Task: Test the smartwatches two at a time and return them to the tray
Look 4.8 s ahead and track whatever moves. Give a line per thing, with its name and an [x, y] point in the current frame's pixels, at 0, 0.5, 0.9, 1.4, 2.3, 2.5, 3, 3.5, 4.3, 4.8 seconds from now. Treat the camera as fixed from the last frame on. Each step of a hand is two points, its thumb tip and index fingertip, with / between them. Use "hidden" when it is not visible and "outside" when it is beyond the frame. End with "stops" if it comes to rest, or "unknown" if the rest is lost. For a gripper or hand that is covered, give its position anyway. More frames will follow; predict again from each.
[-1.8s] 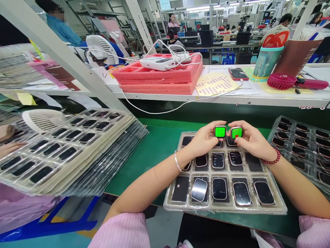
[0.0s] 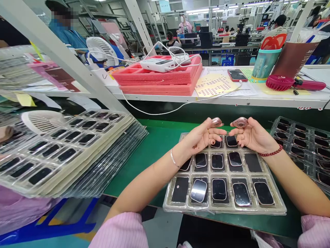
smartwatch with rose-gold case: [216, 123] [220, 131] [220, 132] [220, 133] [219, 132] [219, 133] [219, 132] [218, 129] [230, 139] [226, 137]
smartwatch with rose-gold case: [240, 123] [236, 132] [236, 134] [236, 134] [236, 135] [236, 134] [236, 135] [237, 133] [252, 148] [281, 197]
left hand: [215, 120]/[222, 125] [223, 139]/[226, 125] [223, 137]/[226, 126] [222, 139]/[227, 127] [221, 140]/[226, 128] [220, 140]/[226, 128] [219, 141]/[226, 127] [223, 139]/[223, 123] [228, 158]/[239, 130] [231, 141]/[230, 133]
right hand: [244, 120]/[231, 125] [231, 140]/[230, 129] [231, 140]/[229, 131] [232, 139]/[229, 131] [234, 136]/[229, 132] [232, 139]/[228, 131] [233, 140]/[229, 132] [232, 139]/[230, 131] [263, 153]/[245, 140] [328, 238]/[257, 182]

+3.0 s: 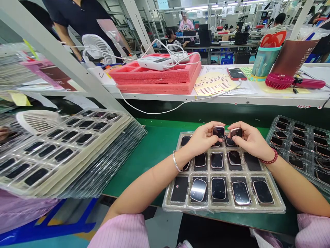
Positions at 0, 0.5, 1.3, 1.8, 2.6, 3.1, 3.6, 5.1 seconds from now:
smartwatch with rose-gold case: [219, 132] [217, 128] [231, 138] [226, 136] [219, 131] hidden hidden [222, 131]
smartwatch with rose-gold case: [236, 134] [236, 132] [251, 148] [279, 199] [236, 133] hidden hidden [234, 128]
left hand: [218, 140]/[225, 127] [222, 139]/[222, 122] [228, 157]/[238, 129] [230, 140]/[229, 132] [221, 134]/[224, 127] unknown
right hand: [232, 139]/[228, 131] [231, 138]/[229, 130] [262, 152]/[245, 139] [329, 238]/[257, 181] [236, 135]/[229, 126] unknown

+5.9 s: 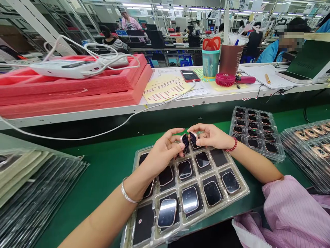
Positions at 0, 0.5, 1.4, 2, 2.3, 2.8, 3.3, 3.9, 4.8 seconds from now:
smartwatch with rose-gold case: [185, 141] [183, 141] [165, 166] [154, 193] [148, 206] [139, 230] stops
smartwatch with rose-gold case: [194, 140] [192, 138] [212, 147] [217, 158] stops
smartwatch with rose-gold case: [167, 213] [167, 213] [167, 213] [167, 213] [163, 225] [178, 140] [181, 144] [178, 147] [177, 148]
smartwatch with rose-gold case: [190, 200] [190, 200] [190, 200] [192, 206] [197, 163] [193, 134] [192, 140] [197, 141] [197, 143]
left hand: [188, 143]/[184, 131] [185, 143]/[184, 132] [166, 166]/[168, 165] [159, 214]/[160, 207] [169, 227]/[168, 222] [177, 140]/[180, 127] [180, 145]/[185, 135] [177, 143]/[184, 140] [181, 148]/[184, 143]
right hand: [193, 145]/[188, 134] [193, 143]/[187, 132] [207, 142]/[208, 143] [192, 212]/[192, 206] [191, 173]/[191, 164] [195, 135]/[188, 126] [192, 142]/[186, 134] [193, 138]/[189, 137] [191, 144]/[188, 141]

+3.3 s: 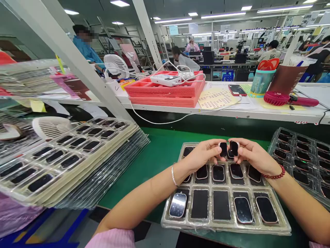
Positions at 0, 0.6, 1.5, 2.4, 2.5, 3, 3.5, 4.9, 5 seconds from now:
left hand: [226, 149]/[227, 142] [220, 147]/[225, 146] [223, 152]/[225, 149] [220, 154]/[224, 144] [221, 154]/[223, 145] [221, 154]/[222, 145] [223, 152]/[223, 139] [223, 153]/[225, 149] [223, 153]/[225, 149]
right hand: [235, 150]/[228, 141] [236, 146]/[231, 144] [233, 152]/[229, 148] [232, 155]/[229, 144] [233, 153]/[228, 144] [233, 156]/[226, 147] [233, 154]/[229, 142] [234, 154]/[228, 150] [234, 154]/[228, 150]

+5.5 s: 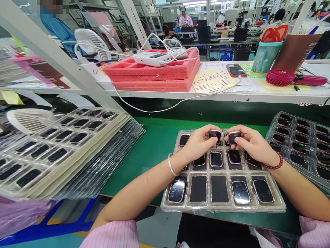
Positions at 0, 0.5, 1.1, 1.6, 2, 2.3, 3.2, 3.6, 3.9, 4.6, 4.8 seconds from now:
left hand: [220, 140]/[222, 133] [220, 139]/[220, 131] [218, 140]/[219, 129] [218, 142]/[220, 130] [214, 142]/[220, 127] [216, 142]/[220, 127] [221, 138]/[220, 133] [222, 131]/[221, 136] [220, 131]/[221, 132] [220, 141]/[222, 130] [221, 141]/[221, 132]
right hand: [232, 140]/[226, 134] [232, 142]/[223, 132] [232, 144]/[223, 133] [233, 144]/[224, 133] [234, 144]/[224, 131] [233, 144]/[224, 132] [231, 142]/[224, 135] [233, 138]/[229, 139] [233, 140]/[231, 140] [232, 145]/[228, 135] [232, 145]/[227, 136]

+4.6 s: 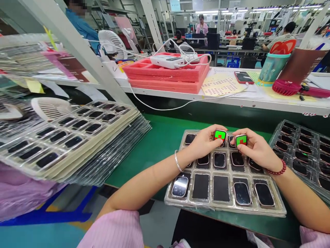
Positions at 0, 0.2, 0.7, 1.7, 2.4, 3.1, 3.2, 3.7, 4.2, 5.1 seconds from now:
smartwatch with rose-gold case: [220, 136] [219, 137] [221, 136] [221, 134] [220, 136] [221, 130] [225, 122] [225, 128] stops
left hand: [225, 142]/[227, 132] [226, 142]/[227, 134] [225, 141]/[229, 132] [222, 143]/[227, 129] [227, 142]/[227, 134] [229, 134]/[226, 126] [233, 127]/[229, 119] [234, 130]/[231, 123] stops

